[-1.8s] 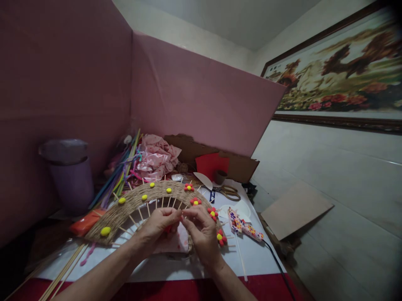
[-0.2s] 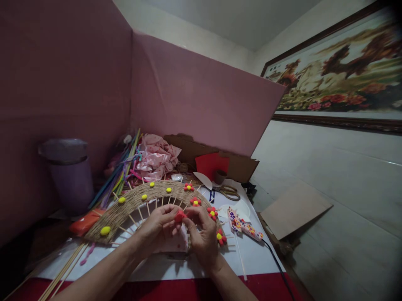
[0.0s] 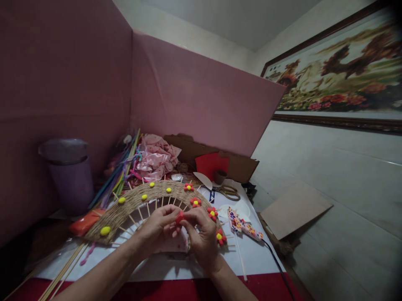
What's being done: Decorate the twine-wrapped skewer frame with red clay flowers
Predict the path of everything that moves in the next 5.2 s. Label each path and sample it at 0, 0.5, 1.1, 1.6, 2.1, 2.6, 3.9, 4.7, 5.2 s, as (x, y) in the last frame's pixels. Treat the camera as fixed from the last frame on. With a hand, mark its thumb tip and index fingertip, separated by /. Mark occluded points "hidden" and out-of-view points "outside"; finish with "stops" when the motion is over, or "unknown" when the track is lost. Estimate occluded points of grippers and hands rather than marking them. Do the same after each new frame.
red clay lump: (180, 217) (176, 214) (172, 228) (179, 216) (181, 214) (183, 216) (172, 205) (168, 215) hidden
left hand: (182, 210)/(181, 215) (181, 210)/(177, 210) (185, 212)/(180, 224) (184, 214)/(188, 208) (182, 214)/(183, 211) (185, 213)/(184, 213) (173, 199)/(172, 197) (178, 206)/(175, 206) (180, 206)/(179, 214)
right hand: (184, 221)/(182, 221) (198, 207)/(197, 209) (185, 217)/(187, 219) (191, 210)/(190, 209) (186, 218)/(184, 213) (192, 211)/(190, 214) (185, 214)/(187, 216) (191, 211)/(190, 211) (190, 209)/(187, 215)

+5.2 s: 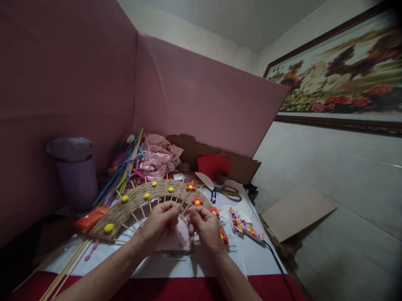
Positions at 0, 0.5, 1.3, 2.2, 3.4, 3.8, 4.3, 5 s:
small red clay petal: (189, 211) (185, 213) (185, 214) (185, 211) (179, 210) (181, 211) (180, 211) (184, 212)
right hand: (192, 208)/(189, 214) (188, 213)/(188, 214) (188, 214)/(189, 214) (195, 210)/(194, 218) (197, 209)/(195, 219) (194, 211)/(192, 218) (191, 215)/(189, 222) (190, 216)/(188, 223)

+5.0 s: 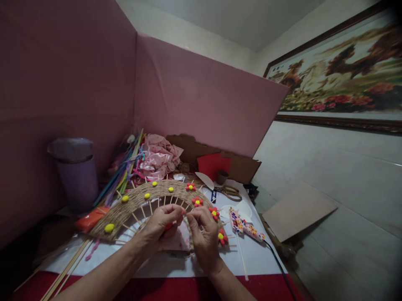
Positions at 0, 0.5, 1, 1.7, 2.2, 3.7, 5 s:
small red clay petal: (184, 212) (184, 214) (185, 214) (186, 214) (186, 215) (193, 190) (193, 191)
left hand: (184, 207)/(183, 216) (184, 208)/(183, 220) (184, 210)/(183, 219) (187, 211)/(184, 216) (187, 212)/(184, 219) (183, 182)/(188, 175) (185, 186)/(189, 181)
right hand: (190, 216)/(188, 223) (187, 221)/(184, 216) (190, 218)/(185, 216) (189, 217)/(187, 216) (188, 218)/(186, 215) (196, 193)/(196, 195) (192, 190)/(193, 191)

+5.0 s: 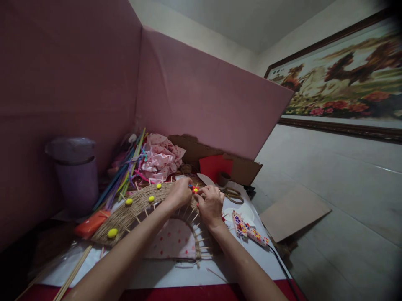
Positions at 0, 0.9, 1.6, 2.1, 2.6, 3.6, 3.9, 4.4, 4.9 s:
left hand: (189, 188)/(193, 184) (189, 189)/(193, 185) (189, 190)/(193, 185) (191, 189)/(193, 185) (189, 189)/(193, 185) (185, 166)/(184, 174) (176, 197)/(183, 190) (184, 211)/(187, 210) (183, 214)/(185, 214)
right hand: (197, 193)/(198, 194) (201, 203)/(197, 195) (199, 201)/(195, 193) (199, 198)/(193, 192) (199, 203)/(194, 196) (178, 237)/(177, 232) (169, 247)/(171, 247) (202, 202)/(199, 198) (200, 201)/(197, 196)

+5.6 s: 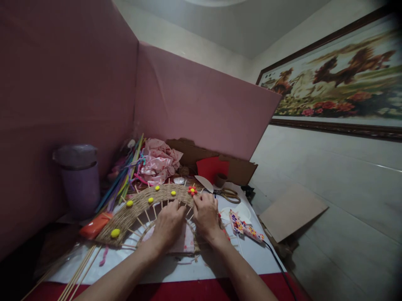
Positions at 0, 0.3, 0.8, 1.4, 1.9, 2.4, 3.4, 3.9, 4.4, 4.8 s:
left hand: (182, 214)/(185, 213) (182, 214)/(185, 213) (182, 214)/(184, 215) (182, 214)/(184, 215) (182, 214)/(184, 215) (183, 211)/(186, 211) (192, 211)/(192, 208) (193, 211)/(193, 212) stops
right hand: (196, 202)/(194, 200) (197, 203)/(195, 203) (195, 201)/(193, 201) (197, 203)/(193, 195) (195, 202)/(192, 195) (193, 205)/(189, 196) (195, 218)/(194, 211) (194, 219)/(190, 213) (192, 219)/(189, 214) (192, 220)/(188, 216)

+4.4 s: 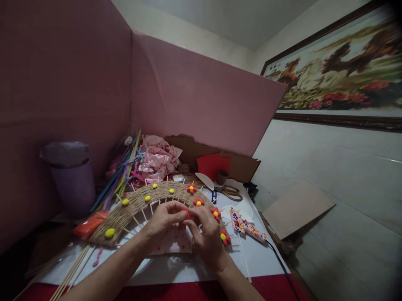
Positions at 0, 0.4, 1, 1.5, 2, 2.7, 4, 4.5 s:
red clay lump: (187, 215) (186, 217) (184, 218) (184, 219) (177, 214) (175, 221) (175, 228) (177, 222)
left hand: (189, 213)/(189, 212) (189, 213)/(189, 214) (190, 215)/(186, 214) (190, 216)/(185, 215) (182, 209)/(179, 204) (188, 209)/(187, 211) (190, 214)/(182, 222) (185, 204)/(191, 216)
right hand: (189, 219)/(186, 213) (189, 220)/(185, 216) (190, 220)/(186, 218) (190, 220)/(185, 220) (191, 216)/(192, 220) (195, 211)/(191, 206) (189, 217)/(186, 211) (197, 210)/(197, 210)

